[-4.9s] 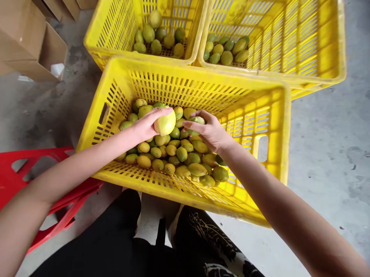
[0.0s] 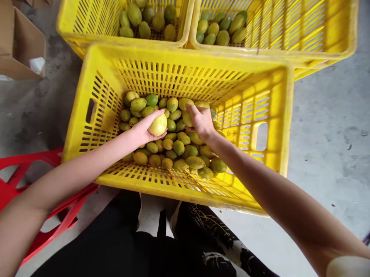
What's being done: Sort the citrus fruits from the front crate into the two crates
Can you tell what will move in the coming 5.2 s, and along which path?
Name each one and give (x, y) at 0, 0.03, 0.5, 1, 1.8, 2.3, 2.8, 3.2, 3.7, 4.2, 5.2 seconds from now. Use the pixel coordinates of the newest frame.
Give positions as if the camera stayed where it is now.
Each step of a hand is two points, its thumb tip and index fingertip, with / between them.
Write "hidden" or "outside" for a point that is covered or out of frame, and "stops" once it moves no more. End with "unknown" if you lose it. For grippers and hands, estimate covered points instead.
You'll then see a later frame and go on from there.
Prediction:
left hand: (165, 109)/(160, 114) (165, 109)/(161, 114) (169, 110)/(162, 115) (168, 114)/(162, 116) (164, 111)/(160, 116) (157, 112)/(158, 116) (159, 112)/(162, 118) (164, 108)/(162, 118) (164, 110)/(161, 118) (163, 114)/(162, 121) (163, 113)/(160, 119)

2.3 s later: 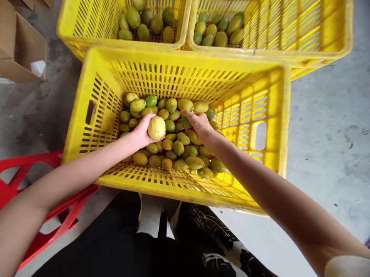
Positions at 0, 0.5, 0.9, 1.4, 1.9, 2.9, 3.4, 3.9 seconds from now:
left hand: (156, 113)/(157, 117) (159, 112)/(161, 118) (163, 109)/(161, 118) (163, 111)/(160, 119) (162, 115)/(161, 121) (162, 114)/(159, 120) (163, 115)/(160, 120) (158, 114)/(159, 118)
right hand: (176, 107)/(182, 114) (179, 103)/(186, 118) (178, 107)/(185, 115) (181, 108)/(187, 113) (186, 104)/(192, 111) unknown

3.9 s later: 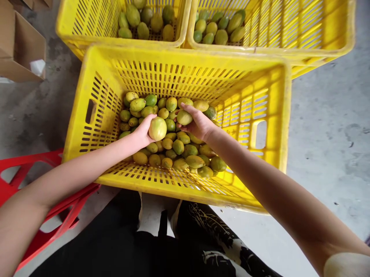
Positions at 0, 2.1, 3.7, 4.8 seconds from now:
green lemon: (184, 117) (196, 118) (194, 120) (196, 116)
left hand: (158, 113)/(159, 117) (165, 116)/(162, 122) (167, 120)/(159, 122) (162, 121)/(163, 125)
right hand: (177, 100)/(177, 112) (193, 105)/(195, 109) (189, 104)/(193, 109) (193, 103)/(192, 106)

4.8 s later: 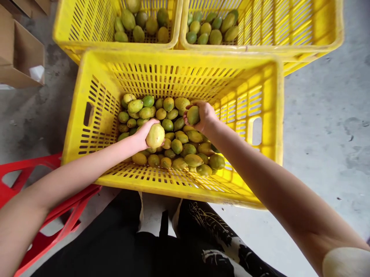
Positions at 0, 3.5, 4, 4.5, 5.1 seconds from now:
large pale yellow lemon: (155, 136) (155, 134) (151, 130) (153, 124) (151, 124)
green lemon: (193, 115) hidden (190, 117) (188, 114) (185, 117)
left hand: (159, 121)/(161, 126) (159, 120)/(158, 125) (150, 114)/(153, 118) (156, 107)/(153, 112) (150, 107)/(151, 113)

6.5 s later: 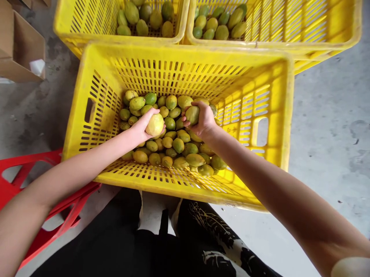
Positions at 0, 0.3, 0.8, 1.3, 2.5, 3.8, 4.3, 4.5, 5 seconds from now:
green lemon: (193, 115) (195, 115) (194, 118) hidden (191, 121) hidden (188, 122) (188, 121) (194, 119)

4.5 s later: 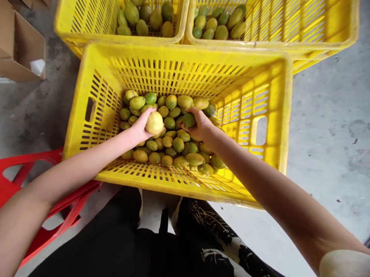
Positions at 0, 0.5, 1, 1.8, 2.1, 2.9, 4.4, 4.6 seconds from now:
large pale yellow lemon: (154, 123) (154, 127) (154, 125) (151, 121) (153, 121) (154, 122) hidden (171, 8)
green lemon: (188, 120) (195, 118) (201, 117) (192, 114) (189, 115) hidden hidden (209, 16)
left hand: (156, 107)/(156, 111) (156, 111)/(155, 113) (153, 110)/(154, 113) (148, 108)/(154, 111) (159, 104)/(157, 110) (155, 106)/(155, 109) unknown

